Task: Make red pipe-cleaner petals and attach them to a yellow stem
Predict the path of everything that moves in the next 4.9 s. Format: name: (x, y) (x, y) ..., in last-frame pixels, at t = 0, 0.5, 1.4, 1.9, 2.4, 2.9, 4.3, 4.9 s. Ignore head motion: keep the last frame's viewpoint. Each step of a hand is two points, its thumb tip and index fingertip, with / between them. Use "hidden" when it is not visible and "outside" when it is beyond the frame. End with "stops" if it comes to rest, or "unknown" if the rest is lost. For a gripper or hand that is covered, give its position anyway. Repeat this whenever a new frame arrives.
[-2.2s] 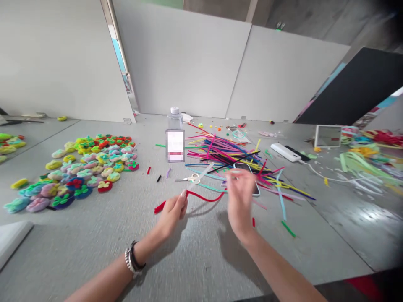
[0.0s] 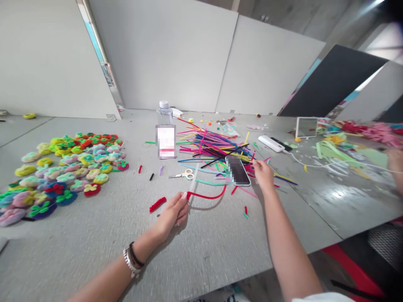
right hand: (254, 160)/(251, 161) (238, 167)/(231, 165) (241, 169)/(234, 164) (243, 172)/(237, 162) (249, 170)/(246, 160) (240, 169)/(235, 163) (240, 162)/(246, 155) (234, 167)/(236, 160)

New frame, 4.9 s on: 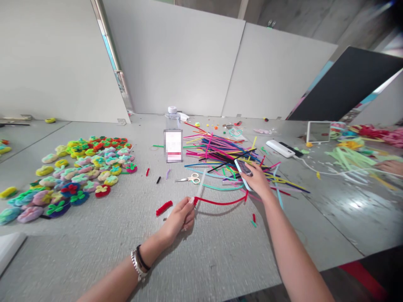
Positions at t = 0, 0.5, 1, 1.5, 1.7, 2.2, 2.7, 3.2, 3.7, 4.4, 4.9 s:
smartphone in light blue case: (244, 174) (243, 175) (252, 172) (245, 174) stops
right hand: (241, 172)/(244, 165) (239, 175)/(242, 167) (248, 167)/(251, 161) (239, 173)/(247, 163) (238, 174)/(245, 164) (252, 173)/(248, 165) (252, 178)/(246, 171) (257, 175)/(252, 171) (245, 185)/(247, 170) (250, 178)/(243, 174) (247, 184)/(240, 181)

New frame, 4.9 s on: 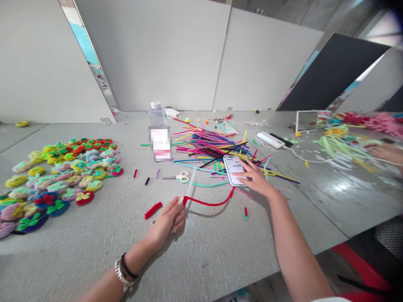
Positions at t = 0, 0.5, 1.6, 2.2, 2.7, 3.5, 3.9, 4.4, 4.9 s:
right hand: (238, 178)/(232, 175) (244, 172)/(242, 160) (235, 172)/(234, 160) (242, 173)/(234, 170) (243, 171)/(235, 165) (245, 171)/(237, 163) (240, 177)/(231, 174) (245, 176)/(239, 169) (243, 169)/(237, 164)

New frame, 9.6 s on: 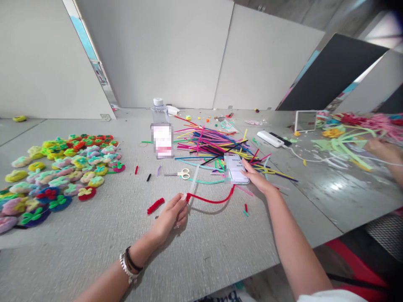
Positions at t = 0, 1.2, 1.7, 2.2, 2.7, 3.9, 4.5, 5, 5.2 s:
right hand: (241, 171)/(240, 158) (241, 169)/(242, 156) (242, 170)/(242, 156) (238, 170)/(241, 158) (242, 169)/(242, 156) (240, 173)/(241, 157) (233, 166)/(238, 156) (241, 166)/(242, 155) (243, 168)/(242, 156)

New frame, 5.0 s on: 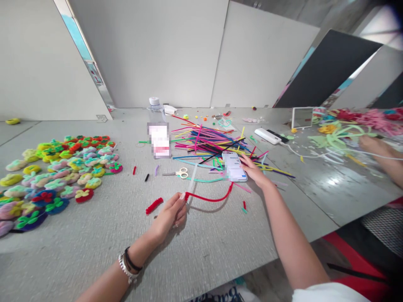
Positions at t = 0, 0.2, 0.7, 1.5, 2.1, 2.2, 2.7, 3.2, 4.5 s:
right hand: (239, 163)/(240, 152) (240, 166)/(240, 153) (239, 165)/(240, 154) (241, 169)/(241, 154) (241, 171)/(240, 155) (241, 171)/(240, 155) (233, 164)/(236, 154) (236, 163)/(238, 154) (233, 169)/(237, 154)

